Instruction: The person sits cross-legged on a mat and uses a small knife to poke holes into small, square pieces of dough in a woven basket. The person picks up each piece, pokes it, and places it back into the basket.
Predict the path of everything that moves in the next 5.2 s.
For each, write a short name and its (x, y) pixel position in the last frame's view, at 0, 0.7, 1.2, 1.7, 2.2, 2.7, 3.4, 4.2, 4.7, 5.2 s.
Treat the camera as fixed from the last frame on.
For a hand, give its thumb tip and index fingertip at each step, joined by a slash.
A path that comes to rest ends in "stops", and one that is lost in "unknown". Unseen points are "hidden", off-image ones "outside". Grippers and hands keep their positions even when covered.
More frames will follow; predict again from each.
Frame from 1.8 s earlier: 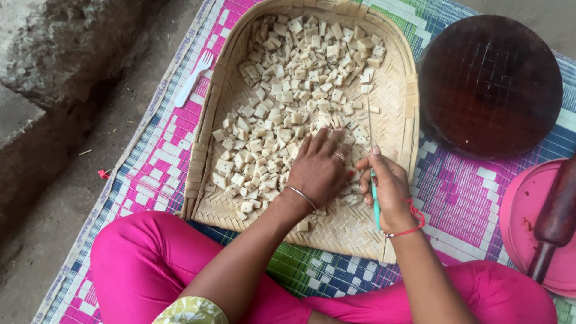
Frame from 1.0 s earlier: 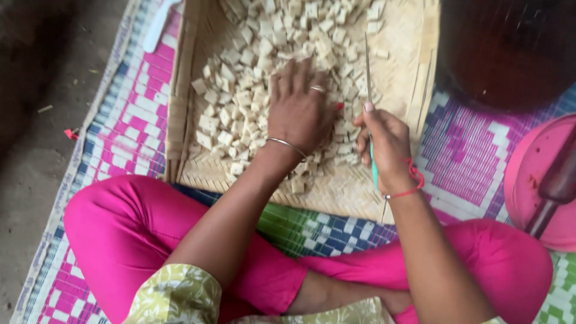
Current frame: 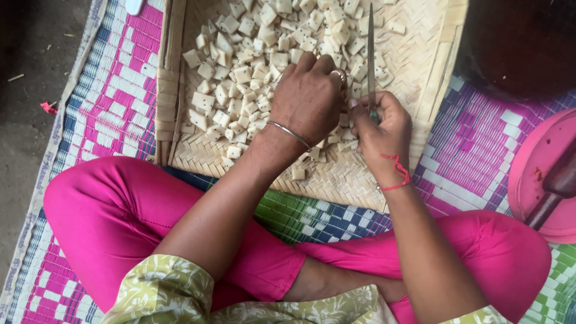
small knife with teal handle: (372, 81) (395, 86) (396, 86) (392, 87) (391, 86) (392, 86) (391, 88) (399, 84) (390, 86) (390, 86)
left hand: (338, 97)/(333, 95) (289, 72)/(304, 64) (284, 83)/(295, 81) (304, 115)/(289, 93) (316, 101)/(305, 80) (328, 106)/(328, 76) (323, 98)/(318, 78) (279, 58)/(281, 46) (292, 95)/(296, 90) (325, 83)/(316, 74)
right hand: (353, 104)/(356, 106) (366, 109)/(375, 99) (365, 108)/(375, 100) (362, 109)/(372, 102) (361, 109)/(370, 102) (362, 108)/(371, 103) (362, 107)/(373, 100) (367, 105)/(376, 98) (364, 107)/(373, 96) (362, 107)/(372, 96)

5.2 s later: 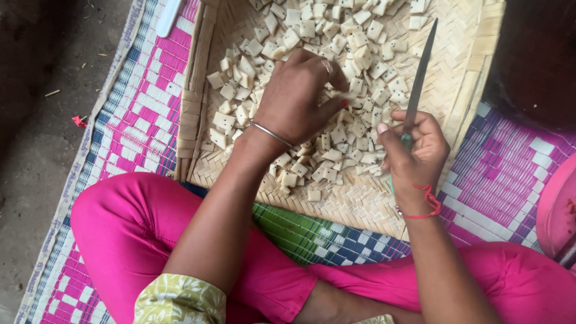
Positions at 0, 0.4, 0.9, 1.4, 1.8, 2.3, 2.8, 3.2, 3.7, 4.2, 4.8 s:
small knife with teal handle: (412, 108) (403, 133) (407, 121) (386, 125) (384, 125) (392, 127) (397, 125) (396, 125) (396, 126) (393, 120) (399, 120)
square dough piece: (342, 95) (368, 122) (365, 113) (382, 115) (380, 121) (387, 120) (388, 121) (393, 120) hidden hidden hidden
square dough piece: hidden hidden hidden hidden hidden hidden hidden (361, 71) (397, 107) stops
left hand: (346, 103)/(337, 93) (361, 125)/(366, 116) (358, 107)/(361, 95) (365, 124)/(372, 113) (364, 124)/(371, 117) (320, 77)/(320, 63) (340, 86)/(346, 53) (359, 72)/(364, 66) (382, 109)/(389, 101) (384, 108)/(385, 106) (387, 110)/(389, 108)
right hand: (382, 128)/(393, 117) (373, 134)/(379, 120) (377, 134)/(381, 122) (385, 121)/(371, 147) (391, 118)/(383, 159) (407, 115)/(387, 158) (402, 116)/(387, 157) (366, 131)/(381, 155) (404, 113)/(374, 137) (397, 114)/(376, 149) (407, 108)/(389, 152)

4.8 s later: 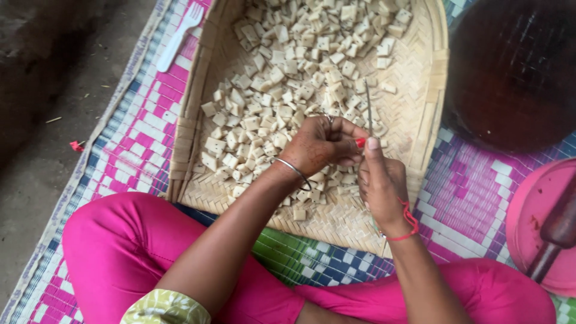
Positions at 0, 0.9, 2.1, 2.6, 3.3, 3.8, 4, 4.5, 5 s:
left hand: (361, 142)/(363, 140) (295, 110)/(308, 79) (342, 116)/(348, 108) (336, 141)/(344, 120) (353, 144)/(354, 107) (355, 145)/(351, 120) (357, 145)/(352, 122) (360, 138)/(355, 128) (362, 137)/(356, 133)
right hand: (378, 140)/(365, 179) (397, 138)/(354, 177) (357, 149)/(351, 158) (356, 159)/(362, 144) (368, 144)/(348, 158) (370, 145)/(347, 163) (375, 144)/(346, 162) (371, 146)/(346, 164) (367, 147)/(354, 174)

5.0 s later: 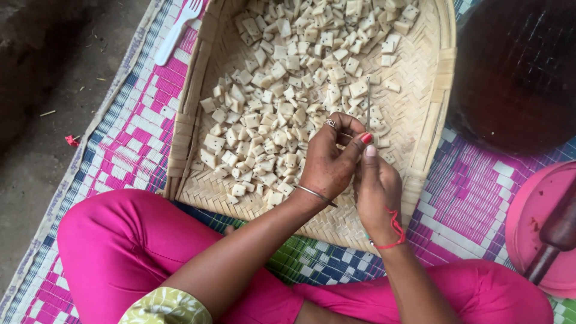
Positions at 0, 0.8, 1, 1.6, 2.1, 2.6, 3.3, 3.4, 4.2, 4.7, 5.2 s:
square dough piece: hidden hidden hidden hidden hidden hidden (364, 135) (364, 135) (361, 145) (352, 149) (353, 149)
left hand: (367, 138)/(361, 133) (300, 101)/(309, 83) (295, 98)/(309, 79) (277, 108)/(277, 100) (275, 115)/(279, 112) (289, 98)/(296, 95) (348, 144)/(348, 130) (348, 143)/(348, 130) (312, 106)/(315, 100) (274, 70)/(267, 64) (275, 76)/(270, 65)
right hand: (373, 148)/(357, 176) (384, 146)/(358, 162) (388, 142)/(358, 163) (390, 142)/(359, 164) (388, 141)/(358, 165) (388, 140)/(359, 163) (365, 145)/(346, 171) (364, 145)/(349, 172) (371, 144)/(363, 179) (370, 144)/(358, 181) (375, 144)/(357, 183)

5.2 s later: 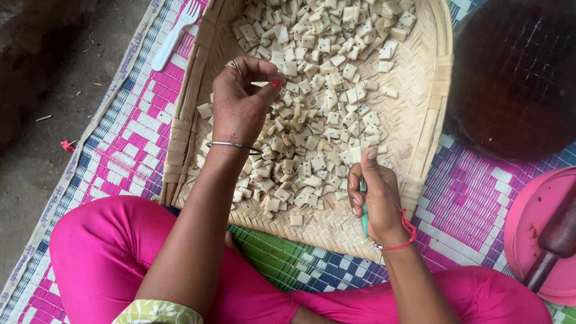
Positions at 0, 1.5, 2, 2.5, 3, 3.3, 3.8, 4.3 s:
small knife with teal handle: (362, 162) (368, 163) (388, 157) (389, 159) (385, 156) (365, 164) (363, 163) (372, 156)
square dough piece: hidden (328, 130) (345, 156) (350, 157) (350, 155) (361, 152) (359, 158) hidden
left hand: (275, 84)/(271, 73) (324, 136)/(324, 132) (334, 164)/(345, 148) (337, 159)/(340, 154) (342, 156)/(344, 152) (351, 157)/(356, 153) (358, 163)/(357, 162) (285, 99)/(289, 90)
right hand: (375, 150)/(357, 189) (340, 169)/(346, 173) (357, 161)/(353, 161) (365, 158)/(361, 162) (356, 161)/(354, 161) (364, 155)/(344, 162) (369, 156)/(341, 165) (380, 152)/(368, 187)

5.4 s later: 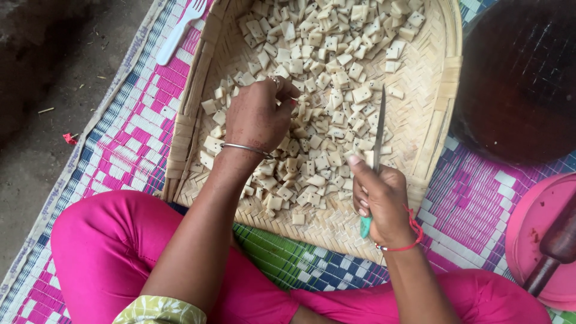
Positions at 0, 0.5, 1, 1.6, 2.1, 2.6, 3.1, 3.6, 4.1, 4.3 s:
small knife with teal handle: (376, 160) (383, 160) (360, 168) (353, 167) (347, 162) (350, 170) (356, 167) (361, 165) (370, 163) (370, 163)
square dough piece: hidden hidden (352, 146) (353, 152) (349, 154) (350, 154) (345, 156) hidden hidden hidden
left hand: (291, 104)/(296, 96) (329, 169)/(327, 158) (343, 146)/(345, 139) (350, 149)/(338, 148) (349, 149)/(340, 150) (349, 149)/(341, 150) (345, 149)/(348, 143) (323, 116)/(312, 128) (299, 122)/(305, 125) (301, 126)/(304, 130)
right hand: (355, 160)/(369, 190) (350, 173)/(354, 163) (354, 158)/(339, 177) (355, 157)/(344, 187) (350, 159)/(345, 188) (352, 157)/(348, 191) (368, 151)/(353, 191) (374, 151)/(355, 188) (393, 143)/(359, 180) (393, 143)/(360, 179)

